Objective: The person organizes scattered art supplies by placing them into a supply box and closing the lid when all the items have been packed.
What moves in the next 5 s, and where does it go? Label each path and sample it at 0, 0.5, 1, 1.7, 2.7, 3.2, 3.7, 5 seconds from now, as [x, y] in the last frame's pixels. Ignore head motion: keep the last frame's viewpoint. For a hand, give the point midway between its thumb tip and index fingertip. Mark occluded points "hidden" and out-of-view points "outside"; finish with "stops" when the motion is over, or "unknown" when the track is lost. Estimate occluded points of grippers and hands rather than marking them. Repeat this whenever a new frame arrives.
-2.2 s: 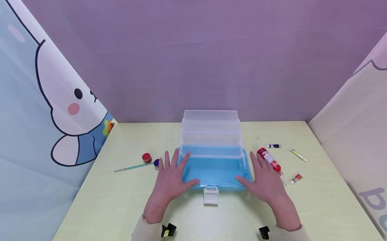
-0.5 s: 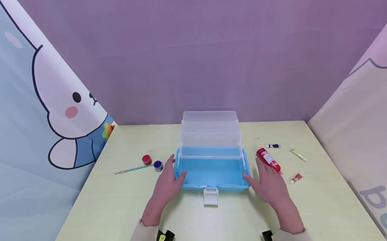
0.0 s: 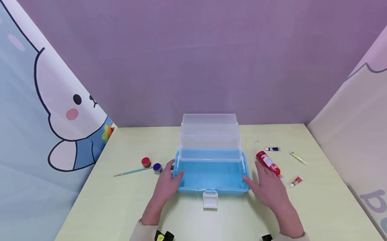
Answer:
right hand: [249, 169] [248, 171] [250, 172] [257, 173] [280, 177] [280, 178] [280, 177] [280, 170]

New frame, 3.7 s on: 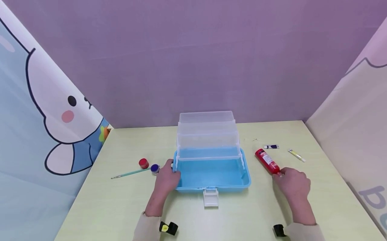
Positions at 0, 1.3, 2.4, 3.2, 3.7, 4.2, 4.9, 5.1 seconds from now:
red paint bottle: [268, 162] [266, 155] [246, 153] [226, 161] [221, 164] [217, 165] [215, 169] [218, 169]
right hand: [279, 176] [279, 169] [260, 164] [240, 167] [233, 168] [230, 167] stops

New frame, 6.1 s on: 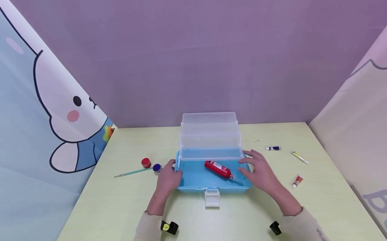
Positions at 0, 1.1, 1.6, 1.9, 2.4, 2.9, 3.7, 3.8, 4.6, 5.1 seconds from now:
right hand: [238, 167] [241, 169] [243, 169] [244, 170] [253, 175] [269, 184] [292, 184] [293, 185] [295, 189] [295, 186]

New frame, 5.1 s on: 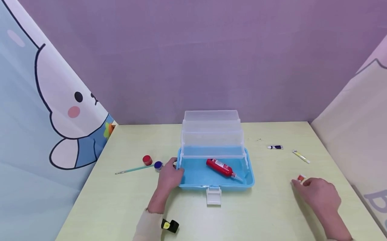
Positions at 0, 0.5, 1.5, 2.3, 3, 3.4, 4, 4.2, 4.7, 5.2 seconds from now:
orange paint tube: [301, 179] [296, 177] [290, 173] [276, 158] [268, 151] [263, 147] [253, 144] [250, 143] [244, 143] [237, 142]
right hand: [297, 185] [301, 183] [294, 179] [280, 164] [273, 156] [268, 153] [257, 149] [254, 148] [248, 147] [243, 146]

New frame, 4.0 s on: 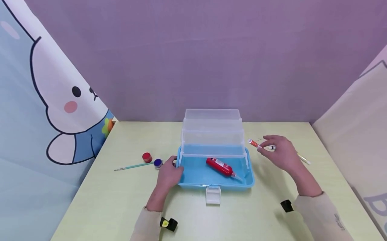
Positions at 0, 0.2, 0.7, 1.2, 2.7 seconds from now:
orange paint tube: [255, 144] [251, 143] [245, 143] [238, 142] [228, 149]
right hand: [258, 149] [255, 148] [249, 147] [244, 146] [235, 144]

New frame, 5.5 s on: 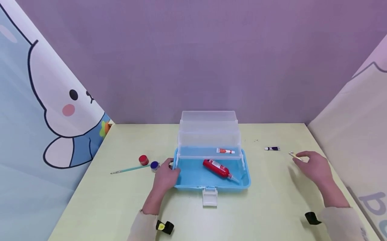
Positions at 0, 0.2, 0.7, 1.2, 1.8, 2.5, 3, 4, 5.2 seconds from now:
yellow paint tube: [295, 156] [295, 156] [295, 156] [295, 156] [295, 156] [296, 157] [297, 157] [296, 157] [286, 149]
right hand: [294, 156] [301, 158] [309, 161] [307, 160] [305, 161] [303, 161] [303, 162] [302, 163] [293, 154]

